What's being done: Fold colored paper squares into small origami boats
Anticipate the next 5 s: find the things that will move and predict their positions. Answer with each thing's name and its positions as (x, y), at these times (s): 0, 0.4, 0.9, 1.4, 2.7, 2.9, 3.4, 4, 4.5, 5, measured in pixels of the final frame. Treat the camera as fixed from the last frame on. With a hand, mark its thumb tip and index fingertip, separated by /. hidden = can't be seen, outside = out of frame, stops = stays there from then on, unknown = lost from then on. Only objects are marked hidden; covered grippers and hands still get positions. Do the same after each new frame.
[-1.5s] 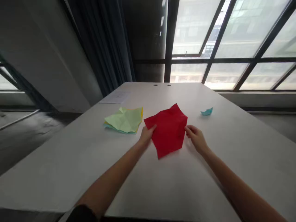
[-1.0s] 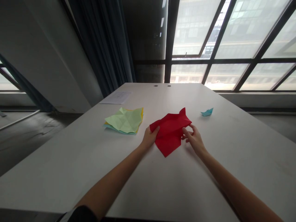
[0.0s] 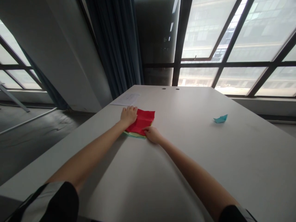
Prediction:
light blue origami paper: (221, 119) (221, 119) (224, 118) (214, 119) (187, 145) (186, 145) (185, 144) (191, 145) (186, 143) (188, 145)
left hand: (138, 114)/(136, 108) (143, 124)/(137, 118) unknown
right hand: (146, 132)/(141, 131) (146, 134)/(142, 133) (210, 119)/(214, 113) (211, 121)/(211, 121) (189, 145)/(187, 143) (189, 145)/(186, 144) (200, 137)/(198, 144) (198, 140)/(195, 137) (189, 152)/(189, 135) (192, 147)/(190, 148)

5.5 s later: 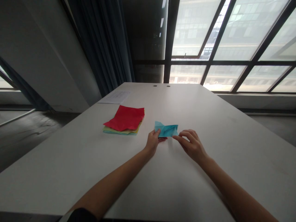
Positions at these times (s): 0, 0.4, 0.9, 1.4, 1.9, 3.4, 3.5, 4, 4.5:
light blue origami paper: (166, 130) (165, 125) (169, 135) (172, 137) (174, 139) (165, 130) (167, 128) (169, 131) (167, 129)
left hand: (161, 128)/(163, 131) (154, 127)/(158, 127) (165, 132)/(166, 135) (167, 134)/(169, 138) (169, 135)/(171, 133) (158, 128)/(158, 128) (159, 128)/(159, 128) (163, 131)/(161, 128) (160, 129)/(156, 123)
right hand: (179, 140)/(173, 137) (183, 134)/(178, 131) (179, 137)/(178, 130) (179, 139)/(175, 136) (177, 138)/(176, 138) (182, 131)/(182, 132) (185, 128)/(186, 130) (184, 130)/(184, 125) (178, 137)/(183, 128)

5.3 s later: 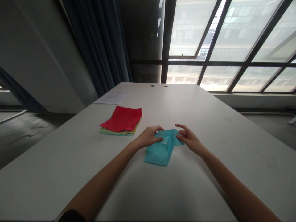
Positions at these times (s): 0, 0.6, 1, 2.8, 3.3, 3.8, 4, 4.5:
light blue origami paper: (163, 146) (161, 149) (161, 150) (163, 136) (169, 144) (168, 145) (165, 150) (163, 146)
right hand: (177, 136)/(175, 126) (177, 140)/(175, 128) (177, 139)/(176, 129) (183, 136)/(185, 140) (189, 143)/(182, 133) (161, 153)/(154, 141) (163, 151)/(164, 136) (170, 145)/(172, 133)

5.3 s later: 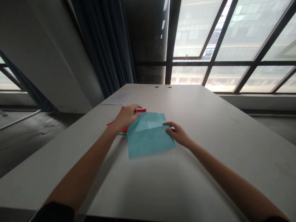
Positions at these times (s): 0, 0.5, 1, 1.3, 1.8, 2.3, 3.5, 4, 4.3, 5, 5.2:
red paper square: (124, 123) (124, 123) (126, 110) (119, 110) stops
light blue origami paper: (149, 134) (130, 122) (122, 122) (113, 123) (110, 122) (110, 122) (110, 122) (110, 122) (110, 122) (109, 120) (107, 121)
left hand: (140, 113)/(142, 108) (132, 118)/(130, 115) (130, 125)/(127, 118) (121, 126)/(119, 118) (140, 123)/(140, 117) unknown
right hand: (166, 129)/(163, 125) (139, 124)/(140, 117) (137, 131)/(139, 124) (154, 137)/(154, 129) (187, 139)/(182, 129) (187, 143)/(183, 131) unknown

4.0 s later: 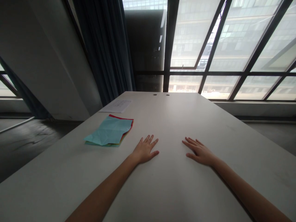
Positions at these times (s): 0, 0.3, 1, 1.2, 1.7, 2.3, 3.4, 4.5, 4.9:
light blue origami paper: (110, 131) (110, 131) (108, 130) (106, 130) (100, 131) (145, 127) (175, 147) stops

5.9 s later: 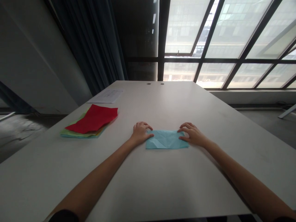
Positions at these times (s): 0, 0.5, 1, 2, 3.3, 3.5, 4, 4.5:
light blue origami paper: (166, 139) (168, 140) (167, 138) (167, 137) (167, 139) (167, 138) (166, 144) (166, 146)
left hand: (154, 135)/(152, 131) (164, 138)/(160, 135) (166, 139)/(164, 129) unknown
right hand: (180, 138)/(178, 133) (174, 141)/(175, 139) (173, 140)/(167, 130) (176, 143)/(176, 128) (174, 139)/(171, 137) (174, 139)/(173, 131) (175, 136)/(172, 133) (173, 141)/(170, 139)

